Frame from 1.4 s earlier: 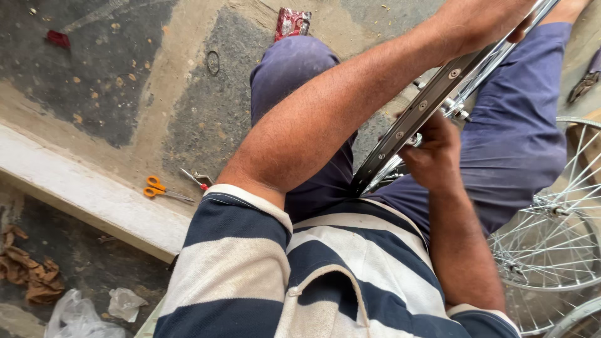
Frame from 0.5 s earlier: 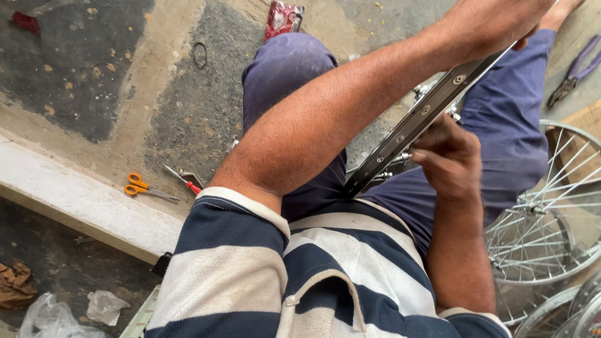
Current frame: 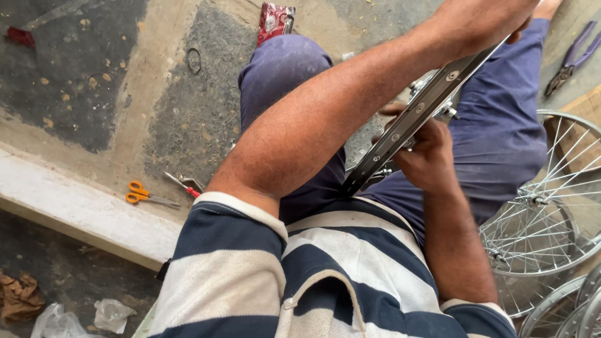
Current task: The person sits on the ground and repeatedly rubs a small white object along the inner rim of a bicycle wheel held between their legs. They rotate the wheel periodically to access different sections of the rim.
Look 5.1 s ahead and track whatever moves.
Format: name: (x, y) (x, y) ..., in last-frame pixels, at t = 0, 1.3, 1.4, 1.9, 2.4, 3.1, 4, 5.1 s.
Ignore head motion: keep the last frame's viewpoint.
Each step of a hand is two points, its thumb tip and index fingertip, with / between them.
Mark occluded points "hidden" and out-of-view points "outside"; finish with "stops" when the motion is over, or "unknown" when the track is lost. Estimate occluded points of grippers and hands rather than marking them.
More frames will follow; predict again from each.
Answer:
silver spoked bicycle wheel: (434, 96) (473, 112) (469, 112) (463, 109) (456, 109) (462, 111) (437, 99) (440, 103)
small silvery-white spoke wrench: (409, 143) (413, 129) (425, 137) (424, 135) (418, 137) (421, 141) (415, 138) (420, 139)
left hand: outside/(518, 35) (536, 20)/(518, 40) (531, 22)/(512, 40) (527, 14)/(503, 44) (527, 9)/(501, 44) outside/(511, 41) outside/(506, 46) (539, 4)/(518, 48)
right hand: (386, 142)/(395, 116) (419, 128)/(413, 127) (436, 148)/(432, 139) (414, 150)/(430, 134) (410, 148)/(418, 139) (413, 152)/(421, 142) (398, 144)/(406, 122) (405, 132)/(413, 118)

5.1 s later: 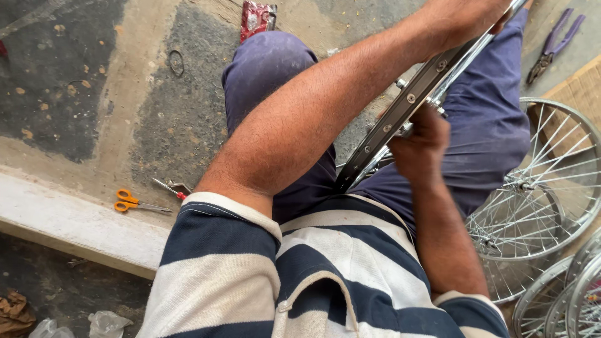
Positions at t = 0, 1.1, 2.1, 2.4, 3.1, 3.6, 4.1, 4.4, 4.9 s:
silver spoked bicycle wheel: (424, 92) (424, 90) (438, 88) (434, 91) (433, 94) (435, 96) (433, 94) (429, 95) (426, 92)
small silvery-white spoke wrench: (406, 129) (425, 121) (410, 124) (417, 129) (404, 127) (420, 135) (413, 129) (412, 134) (407, 129)
left hand: outside/(495, 33) outside/(488, 25) outside/(504, 11) outside/(484, 29) outside/(465, 45) outside/(480, 32) outside/(480, 36) outside/(476, 40) outside/(483, 32)
right hand: (391, 123)/(398, 108) (426, 140)/(430, 126) (394, 130)/(410, 112) (412, 138)/(415, 114) (388, 134)/(395, 110) (404, 144)/(414, 127) (393, 136)/(409, 117) (396, 136)/(405, 121) (390, 136)/(401, 110)

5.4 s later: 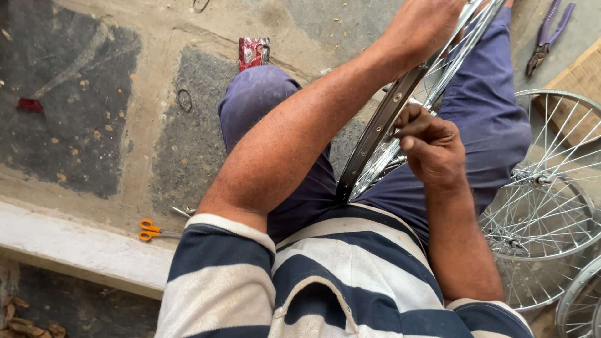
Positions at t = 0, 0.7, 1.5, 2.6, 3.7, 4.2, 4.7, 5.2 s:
silver spoked bicycle wheel: (416, 92) (417, 91) (415, 95) (423, 92) (430, 86) (428, 88) stops
small silvery-white spoke wrench: (395, 132) (394, 135) (395, 134) (393, 117) (399, 126) (405, 130) (402, 127) (409, 131)
left hand: outside/(463, 20) outside/(462, 25) outside/(464, 11) outside/(465, 11) outside outside/(475, 15) outside/(480, 13) outside/(478, 19)
right hand: (388, 138)/(391, 125) (377, 148)/(380, 113) (397, 134)/(390, 120) (374, 121)/(380, 103) (391, 137)/(399, 109) (392, 132)/(401, 126) (384, 131)/(391, 111) (399, 136)/(405, 126)

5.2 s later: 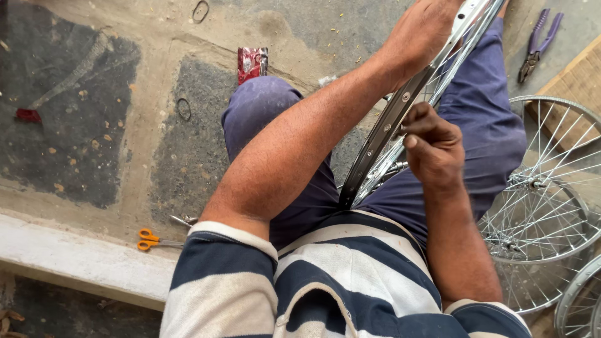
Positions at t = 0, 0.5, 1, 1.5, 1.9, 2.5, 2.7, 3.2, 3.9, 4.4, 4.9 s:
silver spoked bicycle wheel: (418, 96) (414, 101) (426, 96) (421, 95) (433, 90) (443, 90) (442, 85) (437, 90) (425, 91) stops
small silvery-white spoke wrench: (403, 134) (399, 132) (404, 125) (399, 132) (400, 134) (409, 133) (410, 128) (408, 138) (401, 130) (403, 132) (420, 113)
left hand: outside/(465, 29) outside/(456, 22) outside/(475, 12) outside/(478, 4) outside outside outside outside outside outside outside
right hand: (394, 139)/(399, 130) (394, 140)/(392, 122) (395, 131)/(401, 115) (383, 132)/(391, 106) (388, 139)/(393, 116) (393, 136)/(403, 113) (405, 141)/(413, 114) (401, 137)/(409, 126) (385, 137)/(382, 120) (402, 134)/(404, 129) (419, 127)/(426, 117)

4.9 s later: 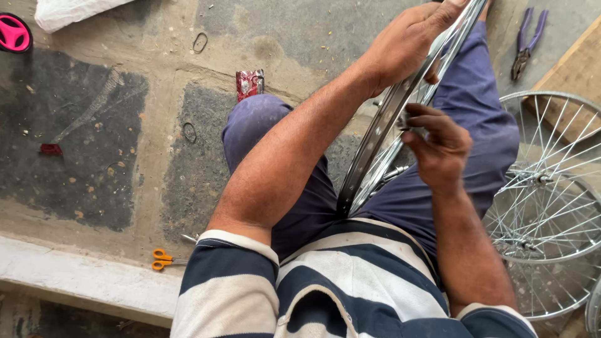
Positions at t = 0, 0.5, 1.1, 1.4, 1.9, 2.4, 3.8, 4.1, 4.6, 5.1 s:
silver spoked bicycle wheel: (408, 103) (407, 107) (401, 108) (402, 108) (414, 102) (442, 95) (432, 102) (438, 104) (438, 95) (417, 100)
small silvery-white spoke wrench: (403, 122) (395, 134) (386, 139) (391, 139) (431, 129) (482, 116) (468, 149) (453, 117) (421, 121) (411, 138)
left hand: (455, 6)/(466, 14) (461, 10)/(447, 44) (440, 10)/(448, 22) (442, 11)/(452, 23) outside/(449, 39) (487, 56)/(497, 3) (382, 161)/(376, 90) (379, 191)/(384, 134) (378, 208)/(371, 163) (465, 36)/outside
right hand: (404, 136)/(409, 126) (385, 139)/(397, 128) (369, 146)/(379, 119) (370, 136)/(375, 118) (377, 154)/(383, 118) (491, 131)/(498, 121) (475, 163)/(481, 150) (449, 132)/(461, 120) (431, 117)/(420, 120) (412, 146)/(411, 130)

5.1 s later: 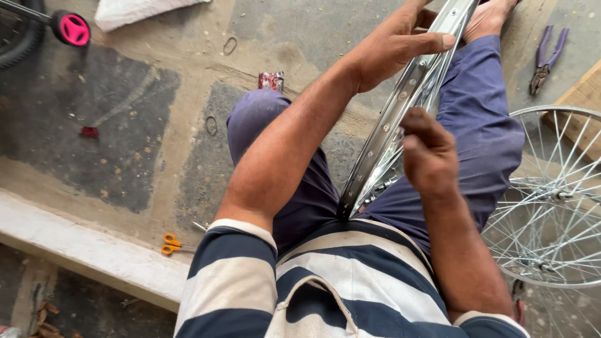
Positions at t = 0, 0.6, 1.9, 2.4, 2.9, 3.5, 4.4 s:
silver spoked bicycle wheel: (409, 101) (393, 110) (395, 116) (396, 113) (398, 112) (393, 120) (401, 110)
small silvery-white spoke wrench: (400, 134) (385, 143) hidden hidden hidden (383, 158) (392, 145)
left hand: (450, 41)/outside (441, 36)/(443, 27) (447, 34)/(450, 9) (448, 30)/(451, 5) (450, 36)/(445, 4) (430, 21)/(438, 35) (440, 17)/(432, 58)
right hand: (400, 142)/(400, 127) (368, 149)/(376, 129) (376, 147)/(382, 129) (369, 154)/(374, 129) (383, 152)/(384, 124) (368, 165)/(367, 153) (373, 149)/(379, 121)

